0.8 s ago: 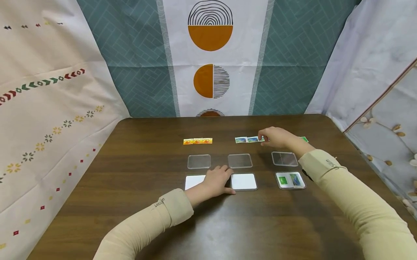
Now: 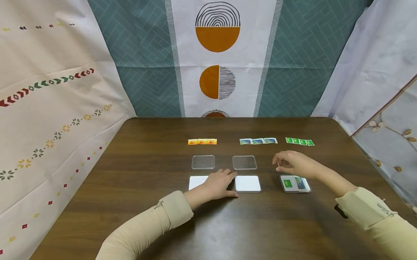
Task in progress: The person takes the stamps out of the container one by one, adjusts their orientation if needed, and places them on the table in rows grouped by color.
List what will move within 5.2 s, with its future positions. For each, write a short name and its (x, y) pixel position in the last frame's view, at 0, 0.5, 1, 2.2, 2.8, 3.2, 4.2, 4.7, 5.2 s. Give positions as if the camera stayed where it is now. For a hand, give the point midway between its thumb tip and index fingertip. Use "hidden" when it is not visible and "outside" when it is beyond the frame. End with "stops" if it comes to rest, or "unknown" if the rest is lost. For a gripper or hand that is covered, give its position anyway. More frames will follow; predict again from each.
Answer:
small green stamp: (287, 183) (287, 183) (287, 183) (287, 183) (288, 183) (289, 184) (288, 182) (288, 178) (285, 171)
left hand: (236, 185) (239, 184) (254, 180) (280, 181) (286, 183) (287, 183) (289, 181) (290, 177) (286, 170)
right hand: (274, 168) (279, 180) (294, 188) (299, 185) stops

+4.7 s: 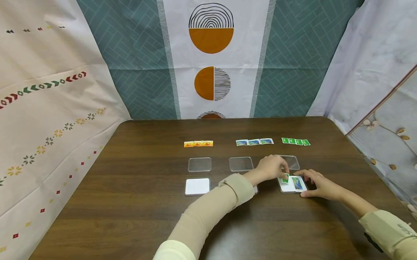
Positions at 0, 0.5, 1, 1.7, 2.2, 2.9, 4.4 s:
small green stamp: (285, 178) (282, 172) (277, 161) (284, 142) (280, 139) stops
left hand: (287, 177) (283, 171) (277, 158) (282, 139) (279, 135) (279, 134) (276, 144)

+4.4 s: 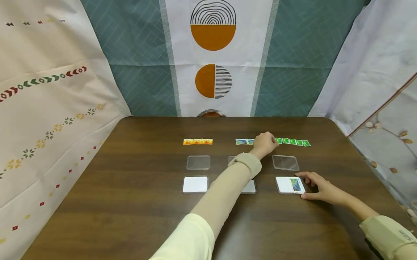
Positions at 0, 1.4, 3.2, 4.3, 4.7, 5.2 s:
blue landscape stamp: (296, 185) (296, 185) (297, 186) (291, 181) (285, 176) (268, 163)
left hand: (276, 145) (291, 178) (296, 179) (288, 181) (283, 175) (266, 163)

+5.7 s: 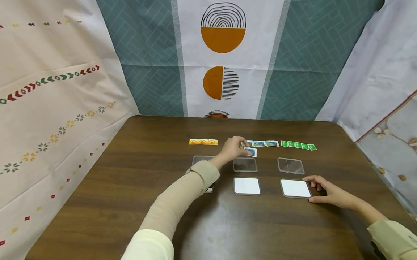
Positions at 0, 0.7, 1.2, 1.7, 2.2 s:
blue landscape stamp: (250, 152) (237, 142) (234, 143) (234, 143) hidden
left hand: (249, 151) (235, 142) stops

